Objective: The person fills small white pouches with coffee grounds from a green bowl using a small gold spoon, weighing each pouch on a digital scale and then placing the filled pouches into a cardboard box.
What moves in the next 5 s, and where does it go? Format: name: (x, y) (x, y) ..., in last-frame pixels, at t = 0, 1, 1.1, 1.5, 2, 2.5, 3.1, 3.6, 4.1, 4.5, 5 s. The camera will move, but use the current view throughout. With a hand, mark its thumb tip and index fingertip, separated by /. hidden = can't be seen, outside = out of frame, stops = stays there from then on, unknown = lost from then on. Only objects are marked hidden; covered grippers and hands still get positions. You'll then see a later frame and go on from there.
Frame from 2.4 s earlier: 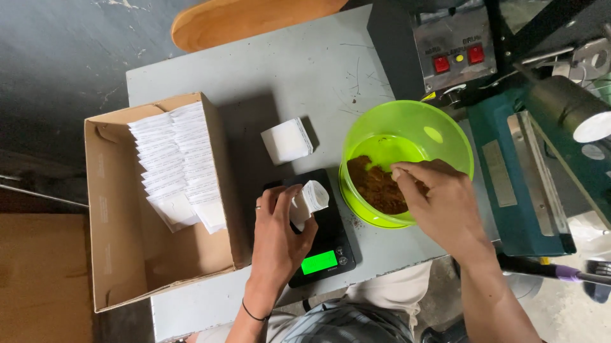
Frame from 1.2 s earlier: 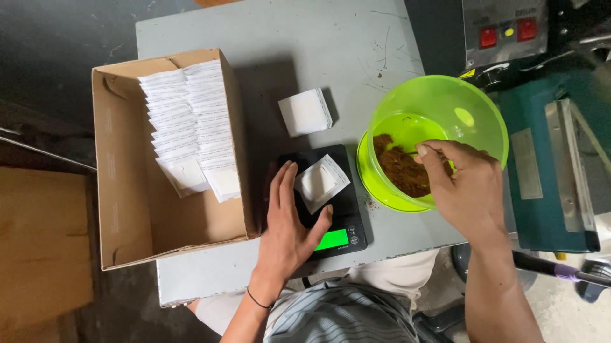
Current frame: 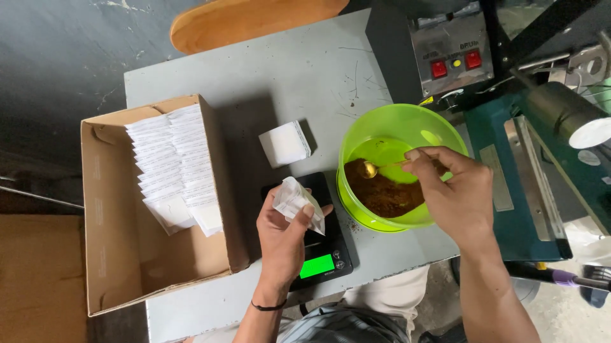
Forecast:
small gold spoon: (391, 166) (394, 169) (397, 171) (385, 186) (384, 187) (384, 197) (390, 207) stops
small white pouch: (299, 205) (317, 201) (307, 206) (302, 212) (298, 214) (300, 213) (301, 210) (271, 211) (284, 208) (275, 215) (248, 231)
left hand: (309, 207)/(298, 190) (329, 212)/(314, 187) (318, 217)/(303, 193) (311, 229)/(294, 195) (291, 227)/(276, 201) (305, 232)/(284, 194) (303, 225)/(290, 190) (285, 222)/(267, 197) (268, 226)/(259, 199) (274, 234)/(271, 222) (242, 270)/(243, 241)
right hand: (416, 157)/(409, 156) (433, 166)/(425, 164) (421, 169)/(416, 162) (391, 183)/(393, 175) (391, 180)/(392, 175) (396, 198)/(390, 198) (401, 180)/(412, 185) (312, 230)/(328, 233) (287, 219)/(288, 212) (286, 209)/(285, 208) (267, 218)/(268, 225)

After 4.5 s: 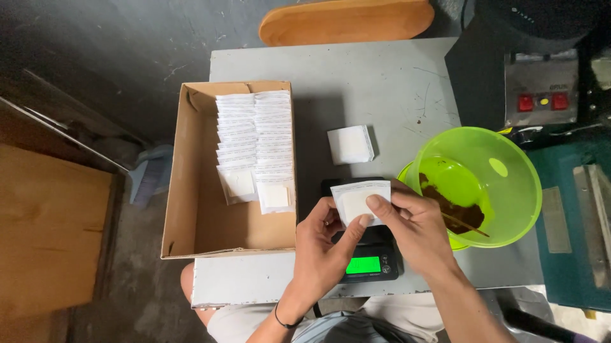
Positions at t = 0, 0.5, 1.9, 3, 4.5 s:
small white pouch: (362, 202) (337, 210) (248, 188) (239, 184) (238, 186)
left hand: (364, 218)/(357, 208) (344, 241)/(335, 218) (245, 203)/(229, 185) (250, 194)/(215, 163) (347, 150)/(338, 134)
right hand: (370, 200)/(363, 200) (350, 204)/(344, 212) (266, 195)/(267, 177) (272, 189)/(283, 192) (355, 149)/(373, 147)

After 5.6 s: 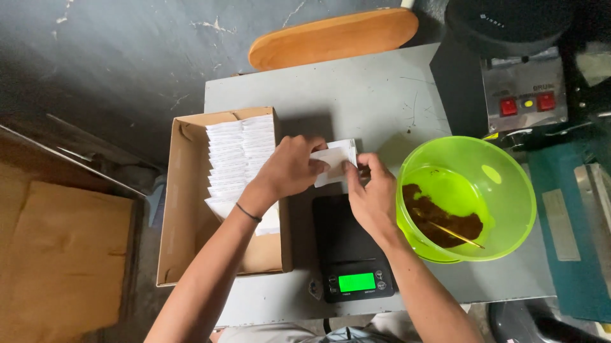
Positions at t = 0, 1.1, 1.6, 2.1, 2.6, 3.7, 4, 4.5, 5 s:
small white pouch: (330, 165) (342, 210) (337, 220) (332, 233) (332, 234) (338, 227) (338, 224) (349, 234) (356, 247)
left hand: (322, 165)/(323, 157) (347, 241)/(343, 237) (334, 237)/(334, 242) (343, 245)/(340, 243) (344, 245)/(343, 244) (339, 243)/(339, 246) (342, 244)/(340, 247) (338, 263)/(342, 242) (360, 251)/(360, 227)
right hand: (347, 165)/(353, 164) (349, 243)/(345, 231) (354, 246)/(345, 241) (357, 247)/(350, 235) (357, 249)/(350, 237) (361, 233)/(364, 227) (355, 238)/(349, 238) (365, 246)/(355, 234) (356, 262)/(361, 254)

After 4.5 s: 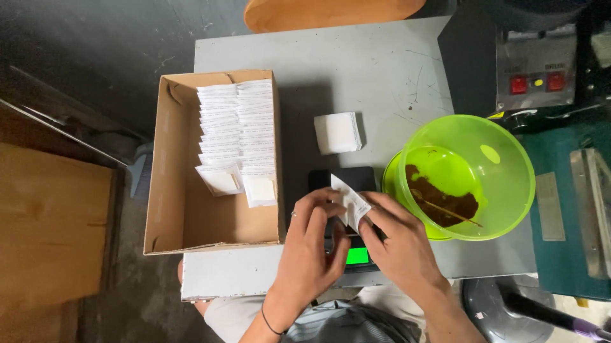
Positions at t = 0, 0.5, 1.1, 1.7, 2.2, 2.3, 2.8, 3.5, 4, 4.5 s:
small gold spoon: (446, 210) (446, 210) (446, 210) (445, 207) (454, 180) (455, 176) (458, 202) (462, 162) (468, 157) (452, 188)
small white pouch: (349, 203) (356, 217) (371, 214) (412, 222) (415, 221) (416, 221) (413, 222) (410, 189) (412, 183) (414, 180)
left hand: (338, 232)/(343, 211) (360, 221)/(361, 196) (380, 233)/(372, 196) (421, 240)/(417, 202) (423, 240)/(423, 203) (424, 239)/(425, 204) (417, 241)/(422, 205) (428, 211)/(407, 170) (427, 200)/(407, 159) (433, 198)/(412, 160)
right hand: (364, 216)/(355, 205) (356, 231)/(359, 225) (368, 234)/(375, 228) (470, 210)/(497, 228) (470, 176)/(472, 180) (473, 167)/(469, 166) (466, 183)/(474, 193) (490, 142)/(493, 153) (515, 132)/(515, 144) (492, 198)/(485, 190)

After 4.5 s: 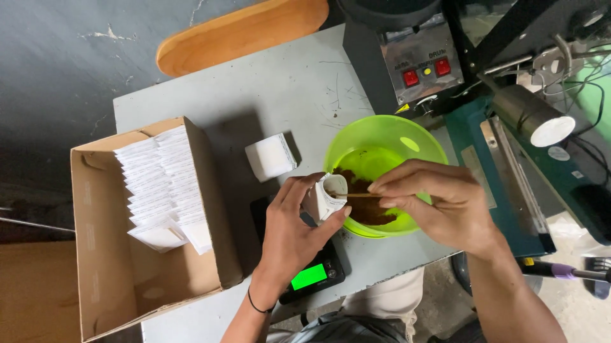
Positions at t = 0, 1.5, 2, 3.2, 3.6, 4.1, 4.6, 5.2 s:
small gold spoon: (363, 195) (385, 154) (358, 199) (378, 169) (381, 156) (344, 206) (380, 165) (374, 206)
small white pouch: (328, 196) (327, 193) (329, 196) (319, 202) (321, 198) (320, 203) (304, 200) (278, 214)
left hand: (347, 210)/(324, 176) (345, 209)/(315, 174) (344, 207)/(323, 178) (336, 215)/(308, 182) (341, 213)/(310, 181) (337, 212)/(313, 185) (317, 208)/(297, 189) (298, 218)/(275, 203)
right hand: (389, 201)/(380, 195) (413, 128)/(411, 132) (375, 203)/(366, 197) (387, 154)/(391, 157) (412, 125)/(409, 132) (365, 212)/(352, 203) (398, 151)/(397, 150) (379, 206)/(382, 208)

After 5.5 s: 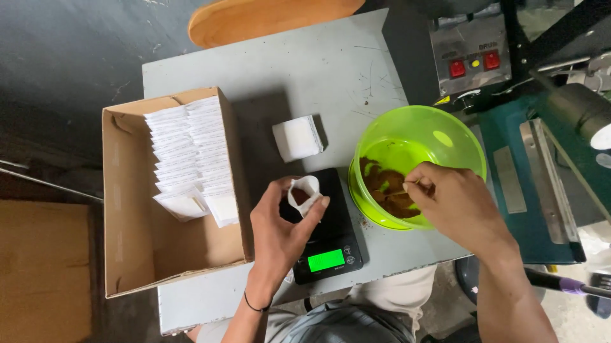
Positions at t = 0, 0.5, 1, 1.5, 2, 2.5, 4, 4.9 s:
small gold spoon: (398, 192) (389, 189) (387, 188) (383, 189) (397, 172) (415, 162) (407, 204) (418, 177)
small white pouch: (305, 195) (319, 205) (310, 208) (310, 208) (320, 205) (316, 204) (350, 207) (341, 203)
left hand: (324, 201)/(300, 187) (328, 221)/(310, 178) (294, 237)/(270, 202) (316, 244)/(278, 202) (315, 229)/(308, 180) (313, 217)/(310, 182) (370, 217)/(348, 184) (359, 212)/(336, 185)
right hand: (409, 188)/(408, 188) (399, 183)/(399, 177) (396, 185)/(397, 180) (390, 185)/(390, 177) (415, 179)/(405, 170) (433, 171)/(428, 160) (448, 212)/(440, 205) (466, 158)/(449, 163)

